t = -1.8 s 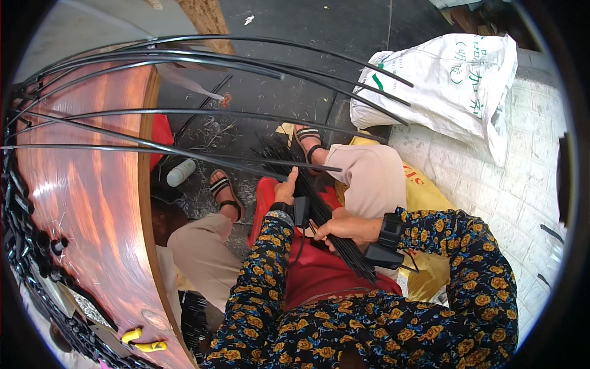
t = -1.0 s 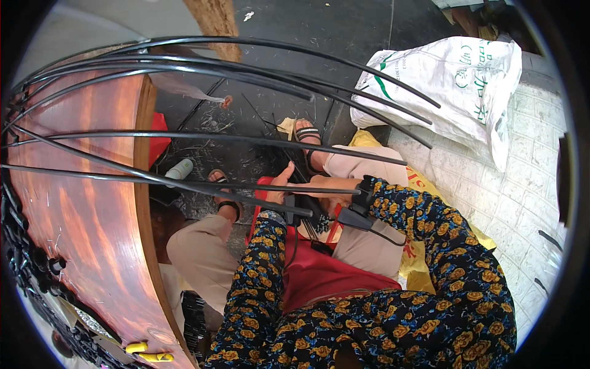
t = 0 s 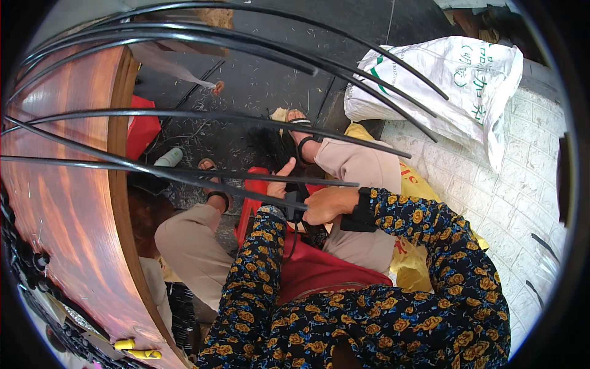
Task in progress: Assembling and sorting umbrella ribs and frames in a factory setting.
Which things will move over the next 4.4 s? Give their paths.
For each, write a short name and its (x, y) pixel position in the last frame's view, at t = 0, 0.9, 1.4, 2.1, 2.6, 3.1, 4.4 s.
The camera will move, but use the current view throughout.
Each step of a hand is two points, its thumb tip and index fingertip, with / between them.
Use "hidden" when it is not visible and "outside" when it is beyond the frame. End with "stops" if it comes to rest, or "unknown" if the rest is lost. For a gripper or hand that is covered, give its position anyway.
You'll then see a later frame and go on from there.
bundle of black umbrella ribs: (297, 189) (307, 192) (294, 180) (347, 166) (469, 257) hidden (38, 156)
left hand: (287, 161)/(295, 166) (296, 169)/(304, 169) (279, 163)/(288, 164) (324, 145)/(341, 149) (472, 149)/(481, 155) unknown
right hand: (307, 219)/(322, 218) (298, 193)/(311, 185) (285, 194)/(289, 195) (357, 204)/(353, 193) (447, 317)/(458, 279) unknown

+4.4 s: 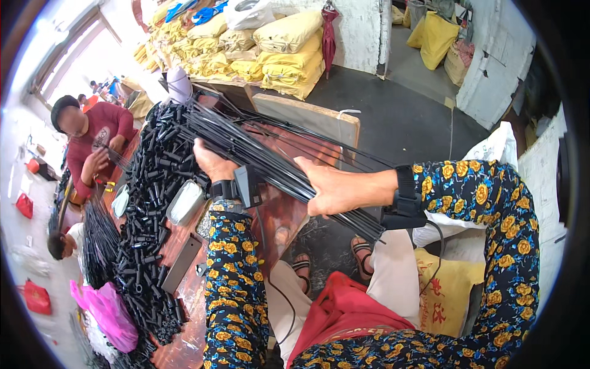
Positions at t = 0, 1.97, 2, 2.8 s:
bundle of black umbrella ribs: (272, 166) (281, 179) (281, 176) (291, 169)
left hand: (196, 132)/(211, 119) (228, 123)/(191, 131) (226, 124)/(189, 133) (231, 123)/(201, 132)
right hand: (314, 208)/(297, 160) (363, 123)/(366, 126) (382, 125)/(382, 127) (416, 162)/(405, 157)

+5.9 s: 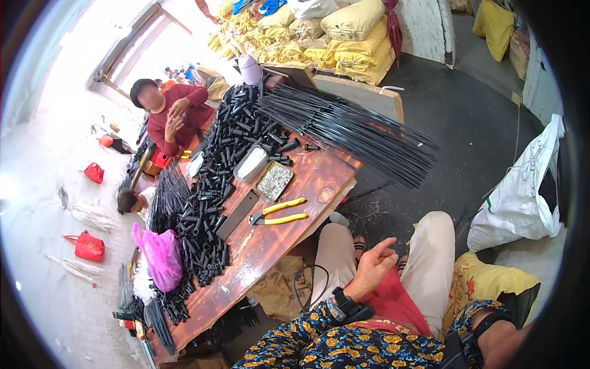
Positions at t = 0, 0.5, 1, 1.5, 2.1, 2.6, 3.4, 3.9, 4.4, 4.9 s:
yellow woven sack: (489, 284) (489, 284) (482, 334) (477, 336) (475, 338) (466, 356) (452, 347) (457, 350) (453, 350) (452, 345)
left hand: (395, 256)/(394, 238) (411, 248)/(415, 231) (463, 301)/(452, 304) (450, 351)/(439, 356) (435, 367)/(435, 367) (447, 360)/(454, 356) (449, 329)/(461, 317) (440, 337)/(449, 330) (440, 337)/(450, 327) (438, 334)/(450, 322)

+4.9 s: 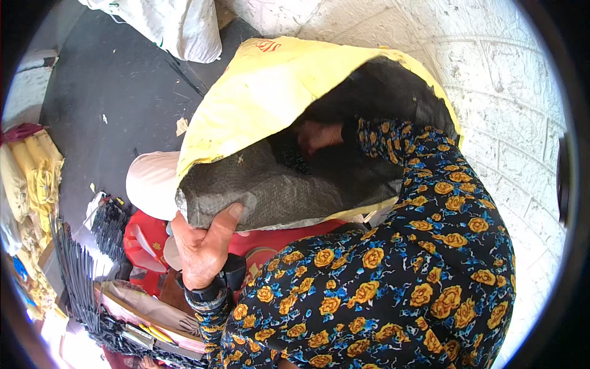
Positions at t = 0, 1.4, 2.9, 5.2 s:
bundle of black umbrella ribs: (291, 155) (235, 131) (219, 124) hidden
yellow woven sack: (309, 125) (261, 127) (259, 121) (244, 45)
left hand: (238, 210)/(225, 182) (176, 206)/(166, 187) (183, 190)/(180, 178) (123, 356)/(57, 321)
right hand: (308, 150)/(297, 140) (238, 140)/(222, 126) (223, 134)/(209, 118) unknown

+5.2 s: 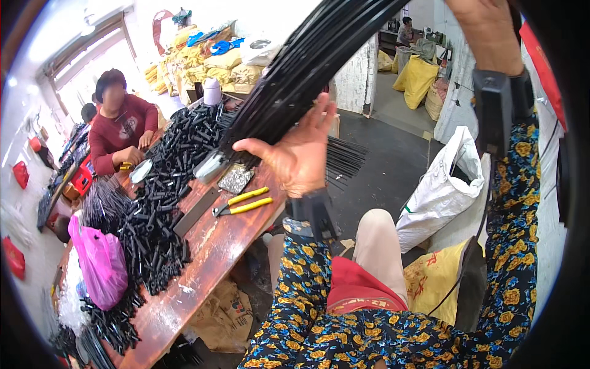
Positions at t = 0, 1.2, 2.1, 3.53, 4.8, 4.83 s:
bundle of black umbrella ribs: (309, 60) (298, 143) (281, 166) (297, 155) (325, 158) (325, 158)
yellow woven sack: (442, 281) (442, 281) (442, 281) (442, 281) (467, 290) (468, 291)
left hand: (243, 144)/(308, 92) (237, 120)/(224, 129) (220, 129)/(208, 131) (231, 118)/(207, 128) (438, 262)/(435, 243) (439, 276)/(438, 256)

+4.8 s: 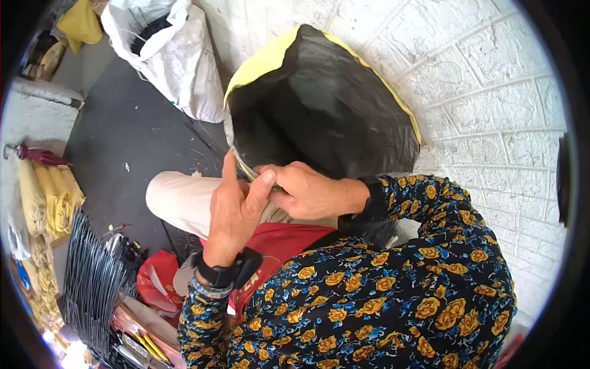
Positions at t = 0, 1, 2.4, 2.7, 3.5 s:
yellow woven sack: (318, 109) (299, 116) (281, 118) (280, 127) (284, 129)
left hand: (263, 179)/(235, 153) (237, 204)/(222, 158) (230, 230)/(207, 174) (228, 229)/(212, 167) (236, 226)/(218, 171)
right hand: (274, 195)/(265, 185) (311, 152)/(306, 149) (300, 161)/(296, 157) (307, 111)/(294, 108) (307, 160)/(312, 163)

